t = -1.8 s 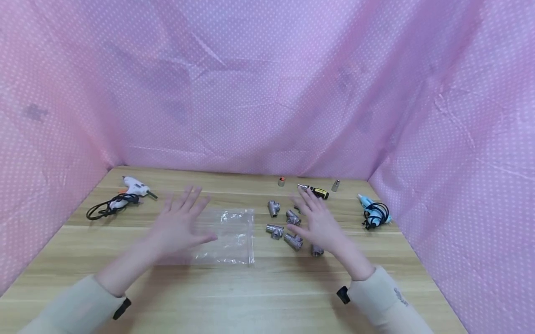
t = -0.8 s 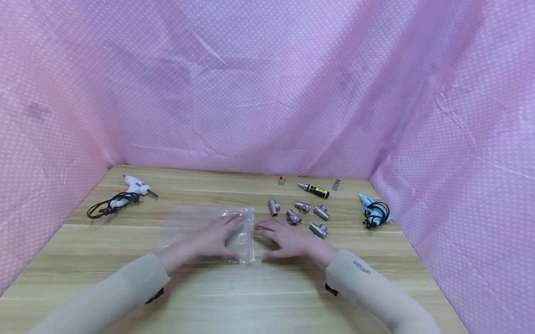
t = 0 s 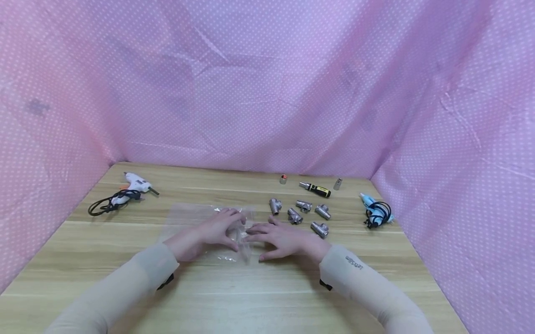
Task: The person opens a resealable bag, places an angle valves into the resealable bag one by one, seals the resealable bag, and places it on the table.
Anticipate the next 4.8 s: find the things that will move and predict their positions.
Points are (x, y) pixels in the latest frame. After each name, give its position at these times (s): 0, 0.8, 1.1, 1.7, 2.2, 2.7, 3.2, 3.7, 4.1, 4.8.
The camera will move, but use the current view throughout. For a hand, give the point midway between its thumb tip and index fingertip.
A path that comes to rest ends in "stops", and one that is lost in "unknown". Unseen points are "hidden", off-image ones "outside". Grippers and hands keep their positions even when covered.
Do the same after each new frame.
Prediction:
clear resealable plastic bag: (207, 236) (211, 241) (212, 241) (211, 243) (216, 246) (214, 243) (218, 245) (218, 242) (219, 241) (223, 240)
left hand: (240, 239) (227, 231) (216, 226) (218, 228) (228, 236) (227, 234) (232, 227) (234, 221) (235, 221) (236, 217)
right hand: (248, 251) (253, 241) (258, 237) (253, 231) (243, 223) (247, 233) (246, 233) (245, 235) (248, 232) (273, 230)

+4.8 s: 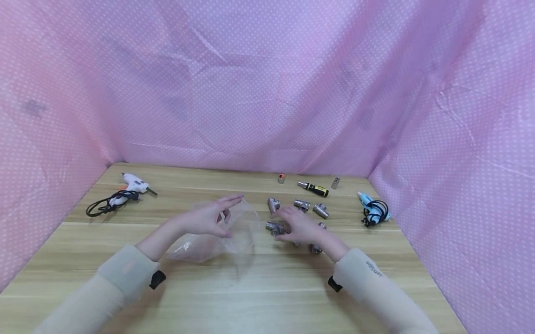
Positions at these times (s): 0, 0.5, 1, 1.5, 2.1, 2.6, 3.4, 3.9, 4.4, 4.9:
clear resealable plastic bag: (221, 238) (220, 237) (221, 238) (219, 237) (222, 236) (228, 232) (232, 228) stops
silver metal angle valve: (275, 227) (275, 227) (270, 214) (251, 220) (256, 220) (222, 238) stops
silver metal angle valve: (295, 243) (295, 243) (295, 243) (295, 243) (295, 243) (295, 243) (295, 243) (292, 238) (291, 231) (284, 213)
left hand: (234, 216) (234, 215) (236, 215) (238, 215) (237, 213) (235, 208) stops
right hand: (271, 229) (271, 229) (268, 217) (250, 224) (250, 221) (255, 212) (284, 239) (285, 242) (285, 234) (276, 216)

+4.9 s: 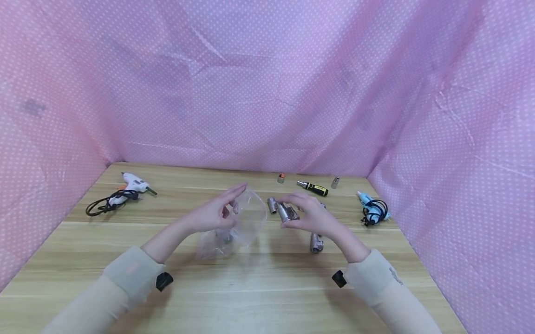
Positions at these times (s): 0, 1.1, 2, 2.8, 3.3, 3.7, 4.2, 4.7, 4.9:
silver metal angle valve: (286, 212) (253, 223) (229, 243) stops
silver metal angle valve: (316, 243) (316, 243) (316, 243) (316, 243) (315, 240) (307, 232) (292, 211) (264, 203) (255, 206)
right hand: (277, 216) (254, 213) (291, 218) (312, 244) (311, 244) (303, 233) (287, 212) (259, 205) (250, 208)

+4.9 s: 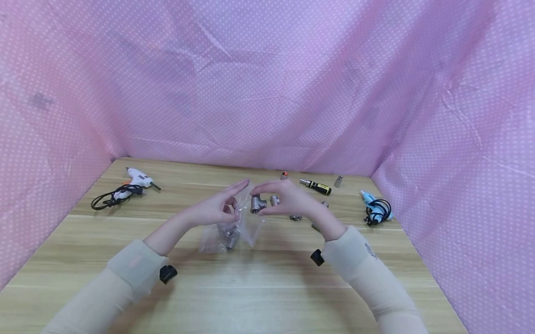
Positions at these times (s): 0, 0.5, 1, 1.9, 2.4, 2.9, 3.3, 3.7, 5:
silver metal angle valve: (275, 200) (275, 200) (275, 200) (275, 200) (277, 202) (278, 203) (282, 198) (284, 191) (258, 210)
right hand: (253, 206) (255, 209) (259, 206) (269, 203) (271, 204) (273, 202) (277, 198) (279, 192) (253, 211)

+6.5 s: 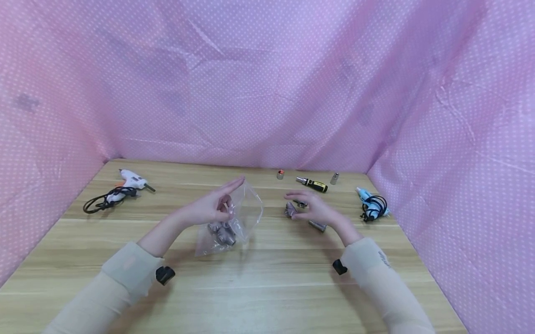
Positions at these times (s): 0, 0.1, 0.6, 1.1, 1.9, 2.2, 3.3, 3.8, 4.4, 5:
silver metal angle valve: (291, 211) (291, 211) (292, 212) (289, 211) (285, 202) (281, 199) (247, 216) hidden hidden hidden
right hand: (287, 209) (288, 210) (289, 213) (287, 212) (282, 203) (277, 200) (243, 213) (264, 199) (303, 203) (317, 223)

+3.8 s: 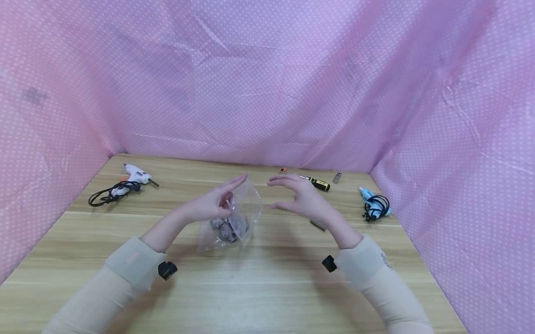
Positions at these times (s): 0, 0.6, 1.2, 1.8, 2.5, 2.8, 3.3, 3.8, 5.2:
silver metal angle valve: (318, 225) (318, 225) (318, 225) (320, 223) (311, 208) (299, 199) (269, 201) (257, 207) hidden
right hand: (268, 196) (306, 201) (319, 221) (318, 226) (309, 212) (297, 205) (265, 205) (249, 210) (261, 206)

